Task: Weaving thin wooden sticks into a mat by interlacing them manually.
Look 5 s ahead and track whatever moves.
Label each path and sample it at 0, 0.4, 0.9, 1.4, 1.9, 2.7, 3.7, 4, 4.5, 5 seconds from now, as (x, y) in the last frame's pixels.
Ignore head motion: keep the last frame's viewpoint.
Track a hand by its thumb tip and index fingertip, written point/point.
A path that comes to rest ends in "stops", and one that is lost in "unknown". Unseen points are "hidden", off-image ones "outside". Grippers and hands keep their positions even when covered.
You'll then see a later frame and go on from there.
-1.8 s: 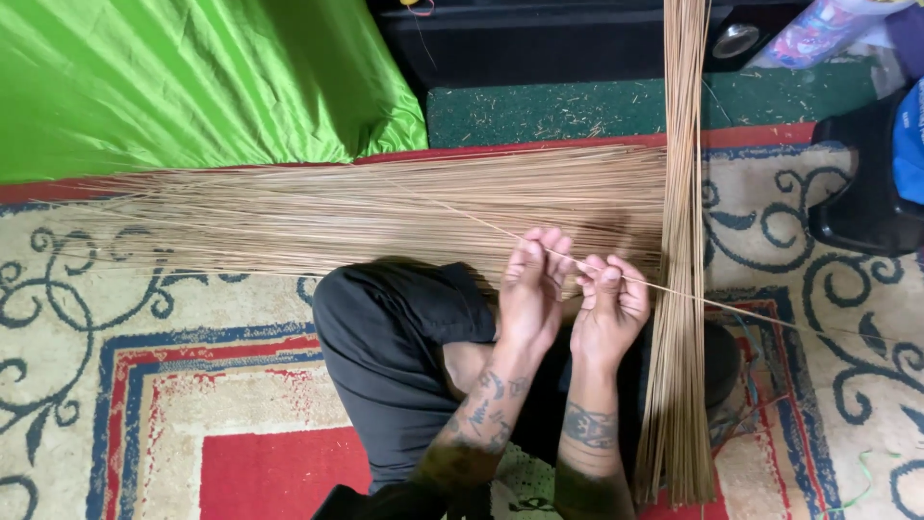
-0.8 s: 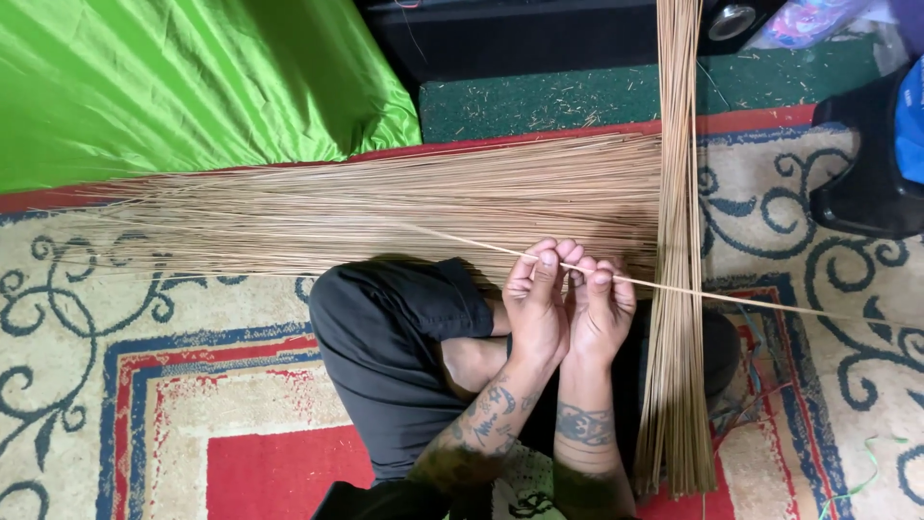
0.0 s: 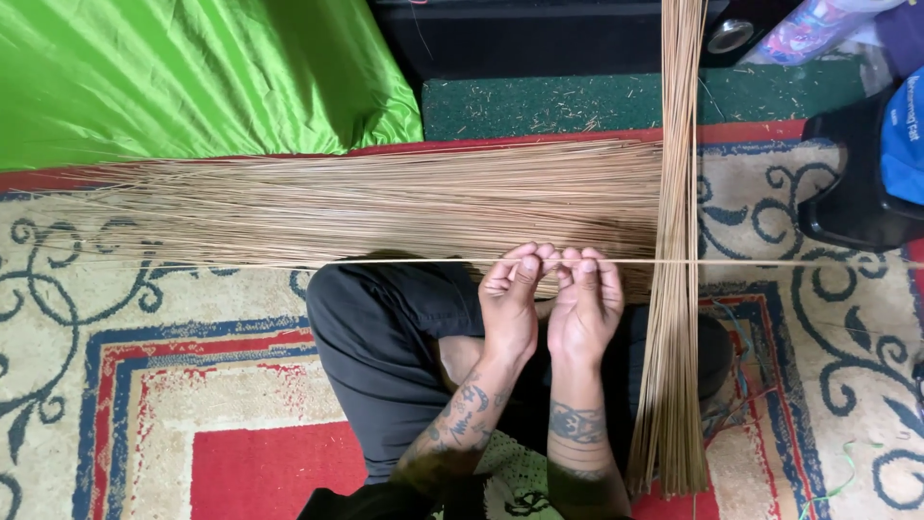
thin wooden stick: (556, 261) (567, 263) (562, 257) (515, 259) (487, 253) (422, 251) (618, 172) (738, 218) (687, 272) (654, 285)
left hand: (526, 257)/(527, 243) (533, 257)/(534, 241) (514, 251)/(519, 236) (501, 251)/(505, 239) (498, 247)/(505, 237) (510, 253)/(513, 242) (532, 266)/(530, 239) (560, 304)/(567, 301) (491, 279)/(483, 269) (461, 243)/(463, 232)
right hand: (594, 265)/(594, 250) (598, 264)/(600, 252) (607, 261)/(610, 251) (616, 265)/(612, 254) (612, 266)/(610, 258) (600, 267)/(594, 258) (568, 275)/(553, 264) (613, 270)/(620, 254) (630, 269)/(638, 263) (580, 266)/(582, 257)

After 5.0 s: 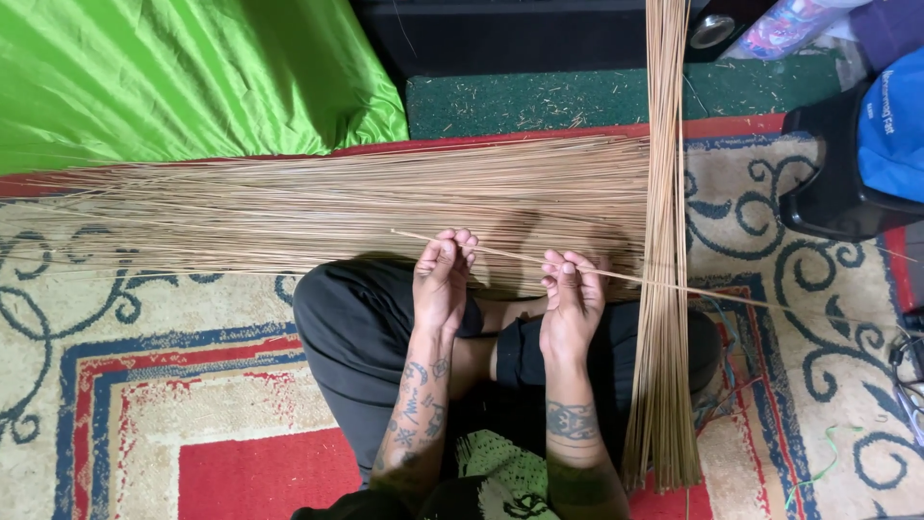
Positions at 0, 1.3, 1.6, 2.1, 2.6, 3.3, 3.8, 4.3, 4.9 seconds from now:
thin wooden stick: (642, 280) (626, 286) (620, 276) (619, 275) (592, 279) (638, 279) (628, 281) (618, 282) (634, 280)
left hand: (449, 244)/(450, 232) (475, 251)/(484, 237) (464, 247)/(473, 235) (462, 247)/(470, 234) (474, 254)/(476, 248) (392, 245)/(393, 241) (415, 248)/(360, 257) (484, 252)/(481, 238) (417, 245)/(370, 240)
right hand: (568, 263)/(570, 254) (563, 269)/(562, 264) (578, 266)/(575, 250) (569, 264)/(566, 256) (563, 265)/(560, 250) (613, 267)/(610, 273) (643, 273)/(646, 271) (553, 269)/(555, 256) (669, 282)/(676, 270)

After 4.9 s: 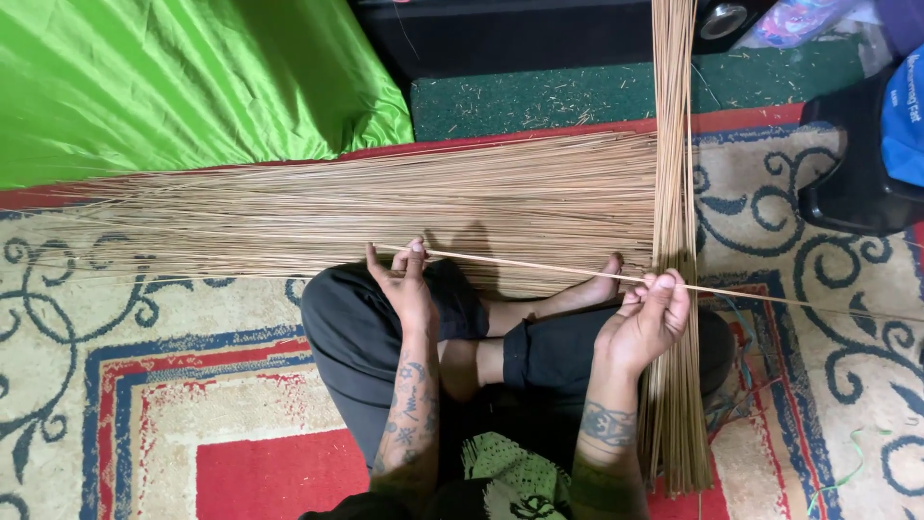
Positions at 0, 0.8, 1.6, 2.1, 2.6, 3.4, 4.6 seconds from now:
thin wooden stick: (635, 279) (741, 271) hidden hidden hidden hidden hidden
thin wooden stick: hidden hidden hidden (396, 232) (513, 267) (621, 319) (606, 282)
left hand: (418, 246)/(372, 242) (500, 281)/(502, 283) (465, 249)/(467, 242) (392, 219)/(396, 214) (499, 267)/(500, 256) (525, 279)/(523, 283) (395, 251)/(399, 237)
right hand: (671, 280)/(678, 268) (706, 291)/(724, 266) (658, 295)/(676, 283) (559, 306)/(559, 285) (498, 261)/(487, 244) (530, 275)/(520, 270) (592, 271)/(596, 246)

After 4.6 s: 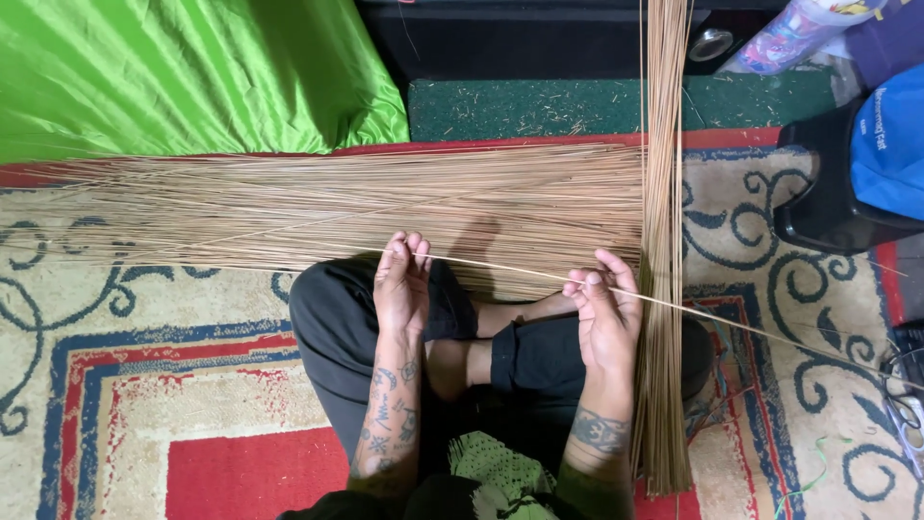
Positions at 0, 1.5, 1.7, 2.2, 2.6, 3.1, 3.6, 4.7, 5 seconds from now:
thin wooden stick: (606, 287) (594, 277) (594, 265) (578, 268) (530, 268) (503, 272) (438, 263) (495, 263) (488, 261)
left hand: (396, 247)/(400, 233) (478, 259)/(485, 248) (448, 251)/(453, 241) (471, 255)/(470, 243) (488, 262)/(490, 252) (518, 272)/(521, 257) (502, 268)/(507, 255) (480, 260)/(482, 246) (483, 260)/(485, 249)
right hand: (594, 275)/(599, 251) (578, 270)/(574, 256) (611, 270)/(612, 251) (596, 267)/(598, 255) (555, 269)/(554, 259) (560, 273)/(562, 263) (556, 271)/(553, 256) (574, 269)/(569, 257) (570, 269)/(571, 256)

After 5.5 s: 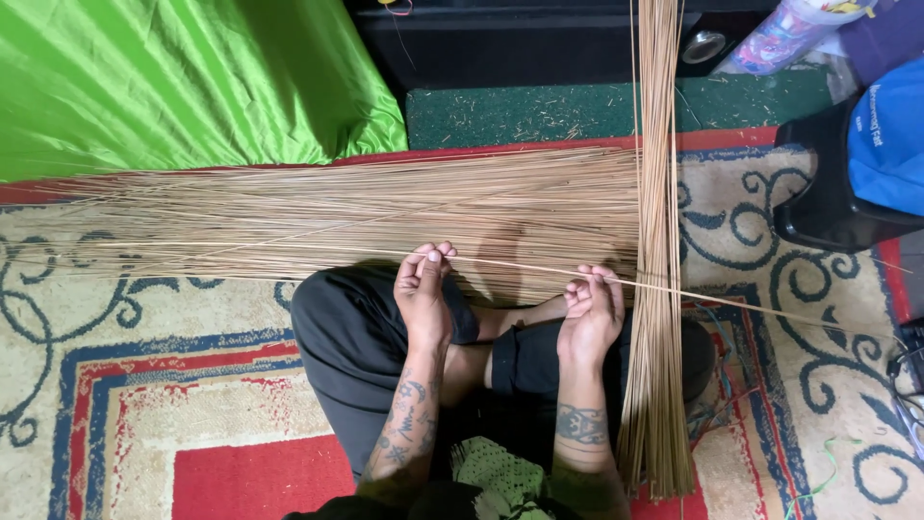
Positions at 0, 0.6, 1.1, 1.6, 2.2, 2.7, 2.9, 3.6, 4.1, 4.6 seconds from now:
thin wooden stick: (498, 263) (551, 274) (573, 289) (558, 279) (571, 283) (550, 281) (573, 283) (571, 283) (544, 284) (516, 284)
left hand: (436, 256)/(436, 247) (456, 262)/(462, 254) (484, 274)/(483, 265) (417, 257)/(415, 241) (437, 262)/(439, 252) (484, 272)/(489, 255) (462, 267)/(466, 256) (444, 263)/(450, 256) (457, 267)/(464, 257) (484, 275)/(488, 263)
right hand: (596, 275)/(597, 266) (577, 273)/(574, 263) (532, 281)/(531, 268) (567, 279)/(566, 269) (567, 277)/(564, 269) (572, 276)/(570, 267) (589, 277)/(585, 264) (603, 280)/(598, 264) (587, 282)/(584, 268) (564, 281)/(556, 270)

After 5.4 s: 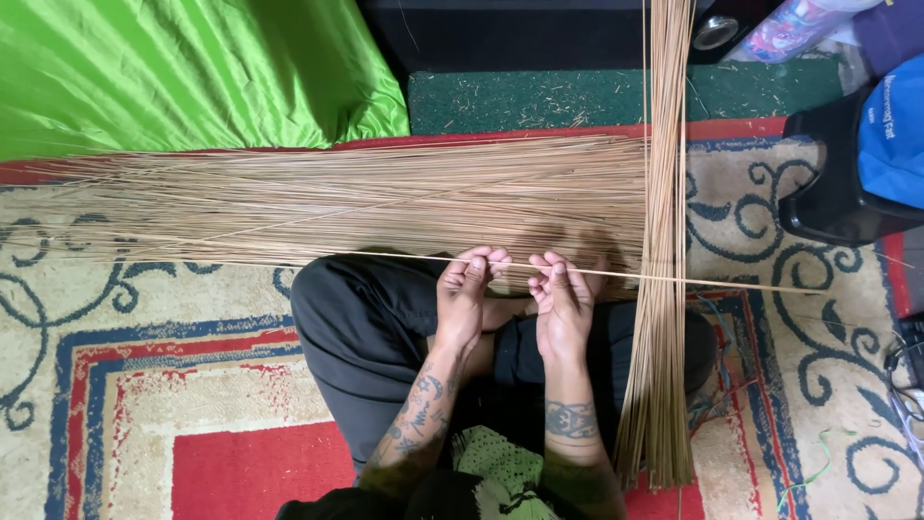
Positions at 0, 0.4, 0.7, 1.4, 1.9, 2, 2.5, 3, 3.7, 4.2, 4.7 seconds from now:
thin wooden stick: (469, 260) (413, 251) (352, 243) (285, 217) (706, 206) (712, 185) (700, 218) (665, 274) (637, 290) (645, 294) (639, 289)
left hand: (478, 255)/(486, 244) (469, 254)/(478, 242) (428, 247)/(431, 236) (396, 251)/(399, 229) (533, 312)/(543, 300) (531, 310)/(540, 299) (527, 312)/(536, 313) (456, 264)/(448, 253) (430, 251)/(434, 242) (431, 251)/(433, 240) (449, 254)/(449, 242)
right hand: (562, 264)/(554, 251) (579, 267)/(586, 256) (598, 262)/(622, 267) (480, 284)/(472, 273) (579, 277)/(580, 257) (590, 277)/(591, 257) (594, 277)/(598, 257) (590, 270)/(595, 258) (575, 273)/(573, 257) (570, 274)/(567, 257) (564, 275)/(562, 258)

